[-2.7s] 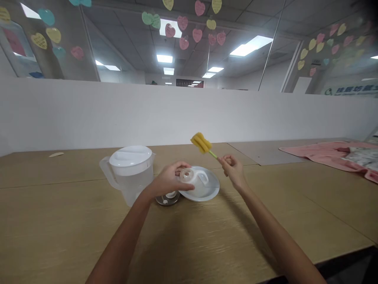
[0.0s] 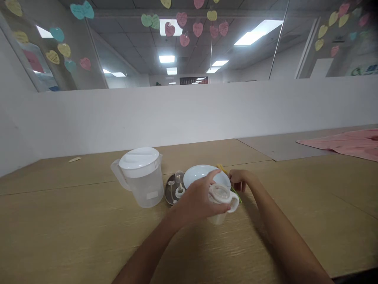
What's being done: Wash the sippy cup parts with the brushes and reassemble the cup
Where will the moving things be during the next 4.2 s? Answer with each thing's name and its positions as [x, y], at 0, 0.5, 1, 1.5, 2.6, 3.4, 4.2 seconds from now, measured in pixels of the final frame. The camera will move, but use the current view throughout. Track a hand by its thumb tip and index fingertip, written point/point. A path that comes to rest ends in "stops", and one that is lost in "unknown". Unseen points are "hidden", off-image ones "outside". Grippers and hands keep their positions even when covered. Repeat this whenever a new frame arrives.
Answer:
clear sippy cup with white handles: [220, 202] [222, 218] [212, 211] stops
yellow sponge brush with green handle: [230, 183] [233, 192] stops
thin wire straw brush: [198, 178] [198, 178] [212, 169] [218, 144] hidden [216, 158] [206, 156]
clear silicone spout with straw: [171, 188] [171, 188] hidden hidden [209, 173] [203, 167] [203, 167]
left hand: [231, 208]/[223, 172] [225, 231]/[226, 212] unknown
right hand: [230, 187]/[232, 188] [213, 187]/[212, 185] [217, 167]/[214, 169] [223, 152]/[215, 149] [227, 167]/[224, 175] [208, 162]/[206, 175] [202, 156]/[204, 164]

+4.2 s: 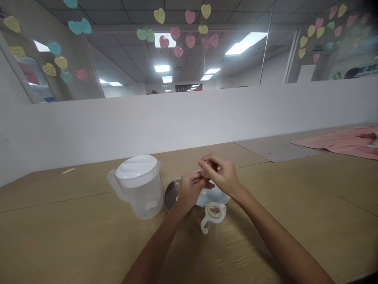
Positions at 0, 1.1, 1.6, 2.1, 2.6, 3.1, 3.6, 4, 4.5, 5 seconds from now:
thin wire straw brush: [206, 163] [213, 159] [214, 170] [215, 176] [214, 182] [208, 183] stops
clear silicone spout with straw: [204, 174] [209, 173] [219, 176] [204, 187] [208, 189] [205, 172] [220, 185] [220, 186] [212, 196] [199, 179]
white screw collar ring: [181, 201] [181, 201] [181, 201] [181, 201] [181, 201] [181, 201] [181, 201] [181, 201] [182, 200] [196, 173]
left hand: [213, 175]/[215, 182] [215, 176]/[221, 186] [220, 183]/[223, 185] [202, 189]/[205, 194] [208, 190]/[210, 195] [209, 176]/[215, 175] [219, 194]/[228, 196] [192, 188]/[193, 185] [179, 198]/[181, 199] [192, 176]/[194, 177]
right hand: [202, 162]/[204, 170] [210, 161]/[210, 174] unknown

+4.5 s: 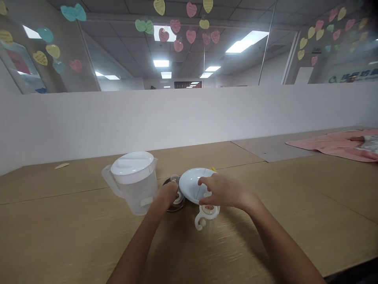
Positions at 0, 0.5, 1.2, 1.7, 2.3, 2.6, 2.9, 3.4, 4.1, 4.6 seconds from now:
clear sippy cup with white handles: [208, 216] [208, 216] [208, 216] [208, 216] [208, 216] [214, 210] [210, 215] [206, 216] [204, 220] [205, 220]
clear silicone spout with straw: [207, 193] [195, 176] [195, 171] [196, 172] [209, 171] [220, 179] [213, 192] [213, 199] [207, 201] [208, 199]
white screw collar ring: [178, 197] [193, 170] [194, 168] [197, 170] [212, 174] [217, 187] [211, 199] [209, 204] [206, 209] [207, 208]
left hand: [174, 195]/[177, 195] [188, 173]/[189, 174] [195, 178]/[201, 173] [192, 179]/[198, 178] [217, 222]/[216, 196] [211, 217]/[216, 209] [207, 220]/[212, 208] [206, 221]/[200, 206] [213, 226]/[202, 199] [212, 226]/[201, 199]
right hand: [203, 202]/[201, 188] [187, 179]/[185, 163] [192, 171]/[187, 166] [192, 174]/[188, 166] [203, 176]/[203, 167] [212, 183]/[215, 184] [209, 194]/[207, 196] [209, 201]/[206, 198] [210, 203]/[203, 200] [213, 199]/[205, 193]

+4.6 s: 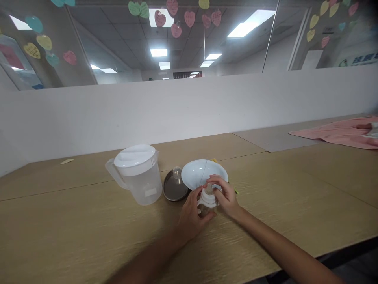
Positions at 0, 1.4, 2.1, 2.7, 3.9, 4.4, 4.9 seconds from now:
clear sippy cup with white handles: [207, 207] [205, 206] [204, 207] [204, 208] [203, 204] [212, 200] [212, 201]
clear dome cap: [177, 174] [177, 174] [177, 174] [177, 174] [177, 173] [208, 181] [210, 191]
left hand: [213, 213]/[203, 189] [212, 212]/[201, 187] [212, 212]/[202, 188] [211, 209]/[206, 191] [179, 184]/[180, 176] [206, 187]/[211, 171] [209, 196]/[211, 180]
right hand: [214, 188]/[207, 183] [209, 196]/[206, 190] [208, 201]/[207, 190] [211, 203]/[208, 191] [205, 201]/[207, 191] [205, 200]/[205, 183] [208, 199]/[210, 178]

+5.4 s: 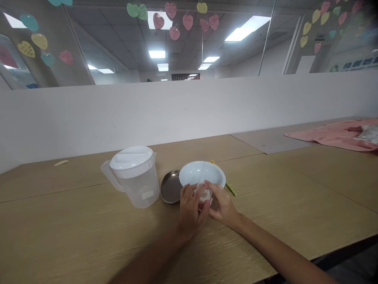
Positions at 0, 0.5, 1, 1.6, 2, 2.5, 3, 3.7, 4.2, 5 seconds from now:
clear dome cap: [205, 192] [204, 194] [204, 194] [204, 194] [207, 192] [209, 192] [216, 194] [214, 185] [201, 182] [201, 182]
left hand: [205, 201]/[207, 186] [204, 201]/[205, 188] [205, 201]/[205, 185] [205, 204]/[201, 185] [210, 207]/[195, 184] [211, 207]/[202, 188] [213, 207]/[204, 186] [215, 209]/[205, 188] stops
right hand: [205, 203]/[205, 182] [203, 204]/[202, 184] [201, 203]/[202, 185] [204, 203]/[202, 184] [210, 204]/[209, 177] [207, 197]/[206, 182] [213, 206]/[216, 186] [218, 190]/[207, 183] [214, 185]/[210, 189] [206, 206]/[207, 187]

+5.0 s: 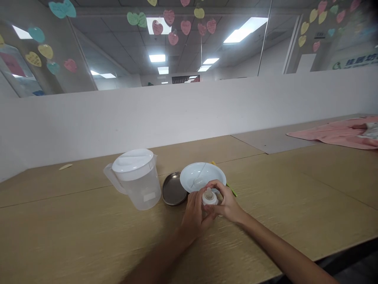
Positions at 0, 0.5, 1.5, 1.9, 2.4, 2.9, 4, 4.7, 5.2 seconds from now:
clear silicone spout with straw: [209, 192] [208, 194] [228, 177] [236, 164] [222, 172] [216, 180] [216, 181] [215, 187] [210, 186]
white screw collar ring: [209, 199] [209, 202] [221, 176] [231, 164] [216, 173] [216, 180] [217, 182] [216, 188] [210, 188]
translucent pitcher with white lid: [138, 179] [138, 179] [138, 179] [138, 179] [138, 179] [138, 179] [138, 179] [140, 177] [144, 174]
left hand: [215, 212]/[208, 190] [216, 214]/[201, 188] [217, 213]/[204, 189] [218, 213]/[205, 191] [217, 212]/[206, 191] [214, 188]/[208, 171] [196, 172]/[193, 162] [116, 160]/[122, 162] [115, 153]/[114, 159]
right hand: [206, 207]/[208, 189] [217, 194]/[210, 173] [225, 182]/[218, 171] [234, 165]/[228, 166] [218, 177]/[215, 174] [214, 186]/[214, 173] [212, 181]/[216, 178] [209, 186]/[210, 188] [216, 180]/[213, 178]

